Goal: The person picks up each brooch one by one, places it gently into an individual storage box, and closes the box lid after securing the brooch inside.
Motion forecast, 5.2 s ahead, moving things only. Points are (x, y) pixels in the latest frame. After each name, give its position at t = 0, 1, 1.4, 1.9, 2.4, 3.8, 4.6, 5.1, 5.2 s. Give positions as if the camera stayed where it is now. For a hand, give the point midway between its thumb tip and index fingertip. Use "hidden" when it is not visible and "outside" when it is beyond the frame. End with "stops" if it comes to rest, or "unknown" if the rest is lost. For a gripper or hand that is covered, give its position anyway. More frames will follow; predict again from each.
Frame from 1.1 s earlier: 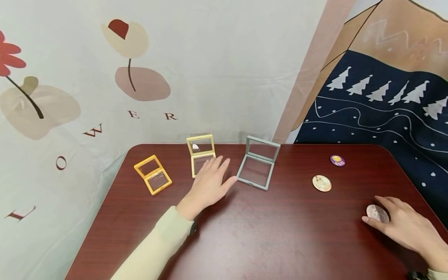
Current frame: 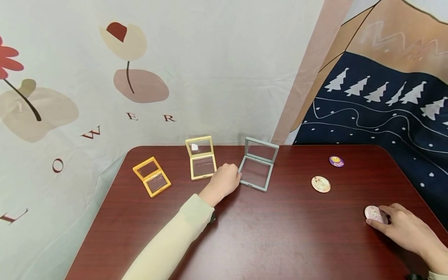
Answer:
gray hinged display box: (258, 164) (259, 166) (260, 168) (262, 172) (262, 174) (264, 176) (263, 177) stops
round pale pink brooch: (375, 215) (371, 203) (359, 195) (334, 182) (314, 179) (281, 175) (274, 176) (269, 179) (269, 181)
left hand: (232, 178) (233, 182) (235, 186) (238, 192) (240, 195) (243, 199) stops
right hand: (369, 215) (364, 202) (351, 194) (327, 184) (306, 178) (275, 176) (267, 176) (263, 180) (262, 181)

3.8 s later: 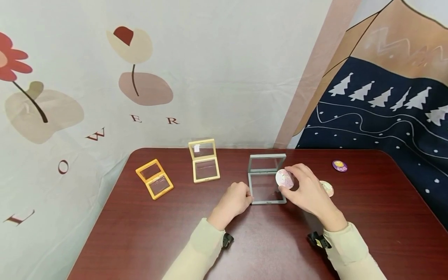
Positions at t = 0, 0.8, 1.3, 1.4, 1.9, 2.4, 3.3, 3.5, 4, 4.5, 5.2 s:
gray hinged display box: (267, 180) (266, 180) (268, 182) (268, 183) (268, 184) (269, 184) (269, 184) (269, 184) (268, 186) (269, 190) (269, 191)
round pale pink brooch: (284, 179) (277, 180) (272, 183) (272, 185) (270, 188) stops
right hand: (278, 180) (270, 179) (266, 183) (265, 184) (263, 189) (262, 191) (278, 172) (280, 167) (280, 169) (282, 176) (281, 190)

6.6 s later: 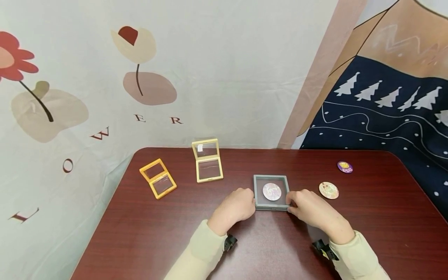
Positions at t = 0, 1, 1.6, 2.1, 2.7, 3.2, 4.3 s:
left hand: (246, 206) (248, 208) (247, 208) (248, 208) (244, 204) (235, 175) (198, 171)
right hand: (283, 210) (287, 211) (288, 205) (308, 185) (320, 187) (321, 189) (322, 190)

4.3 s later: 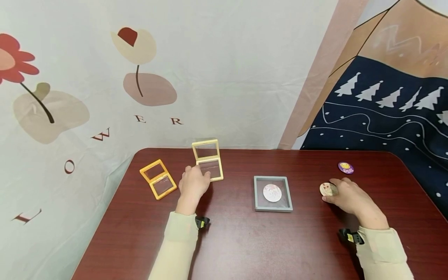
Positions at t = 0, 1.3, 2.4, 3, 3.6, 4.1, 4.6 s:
pale yellow hinged display box: (208, 160) (209, 162) (218, 175) (222, 185) (226, 193) (229, 199) (229, 201)
round cream patterned brooch: (328, 190) (327, 189) (316, 176) (289, 182) (269, 187) (249, 193) (236, 201)
left hand: (198, 172) (194, 181) (202, 195) (205, 206) (208, 215) (211, 220) (211, 222)
right hand: (323, 191) (323, 195) (309, 176) (284, 182) (263, 188) (243, 194) (230, 201)

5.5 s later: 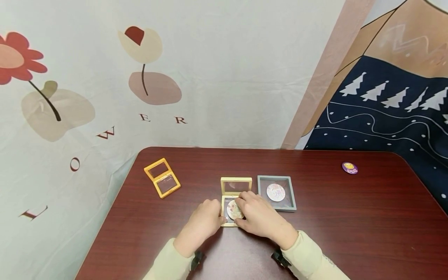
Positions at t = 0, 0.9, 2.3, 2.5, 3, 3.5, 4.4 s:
left hand: (216, 222) (216, 223) (216, 225) (215, 225) (213, 224) (205, 221) (214, 222)
right hand: (230, 213) (246, 185) (245, 202) (244, 207) (250, 222) stops

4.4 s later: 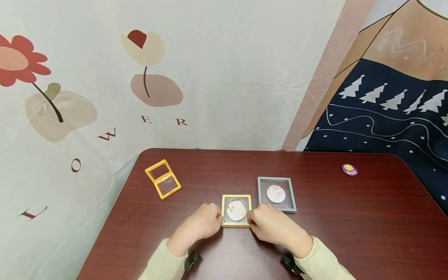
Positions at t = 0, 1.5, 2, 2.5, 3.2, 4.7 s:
left hand: (214, 223) (213, 222) (212, 221) (182, 194) (153, 192) (155, 196)
right hand: (249, 226) (291, 183) (319, 176) (335, 172) (343, 167) (345, 170)

